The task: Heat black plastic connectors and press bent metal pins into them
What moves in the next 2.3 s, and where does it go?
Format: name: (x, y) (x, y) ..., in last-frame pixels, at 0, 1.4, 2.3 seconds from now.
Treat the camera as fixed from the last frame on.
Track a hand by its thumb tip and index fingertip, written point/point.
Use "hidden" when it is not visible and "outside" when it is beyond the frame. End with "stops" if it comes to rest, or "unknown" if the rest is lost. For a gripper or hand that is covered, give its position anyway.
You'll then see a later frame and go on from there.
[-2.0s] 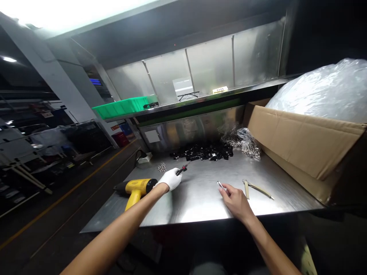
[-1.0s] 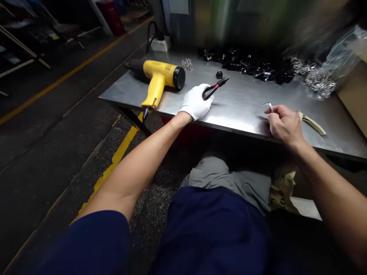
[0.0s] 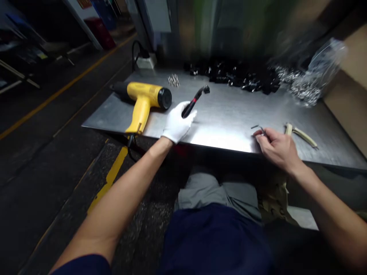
black and red pliers: (193, 103) (205, 111) (220, 114)
bent metal pin (hex key): (260, 128) (237, 84) (250, 95)
black plastic connector: (206, 89) (230, 91) (238, 102)
left hand: (195, 112)/(193, 106) (210, 116)/(213, 114) (225, 119)/(227, 122)
right hand: (259, 137)/(256, 137) (233, 93)/(228, 90) (243, 102)/(238, 97)

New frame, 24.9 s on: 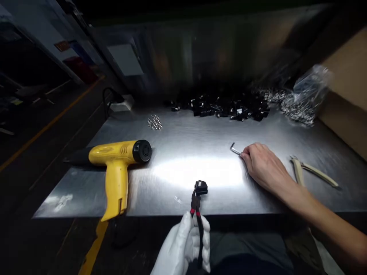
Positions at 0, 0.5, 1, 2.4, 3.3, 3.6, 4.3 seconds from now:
black and red pliers: (196, 213) (198, 216) (198, 215) (198, 219) (205, 219) (207, 217) (207, 217)
bent metal pin (hex key): (236, 150) (217, 181) (215, 182) (211, 188) (211, 194) (211, 195) (223, 190)
black plastic connector: (201, 187) (203, 195) (203, 195) (203, 197) (206, 197) (207, 194) (213, 195)
left hand: (190, 209)/(210, 228) (204, 229)/(204, 230) (204, 219)/(206, 226) (194, 216)/(208, 240) (201, 222)/(224, 241) (202, 216)/(224, 232) (210, 223)/(216, 242)
right hand: (245, 156)/(245, 158) (228, 193)/(215, 176) (229, 194)/(213, 179) (224, 205)/(210, 185) (221, 218)/(211, 193) (219, 220)/(212, 194) (231, 205)/(221, 187)

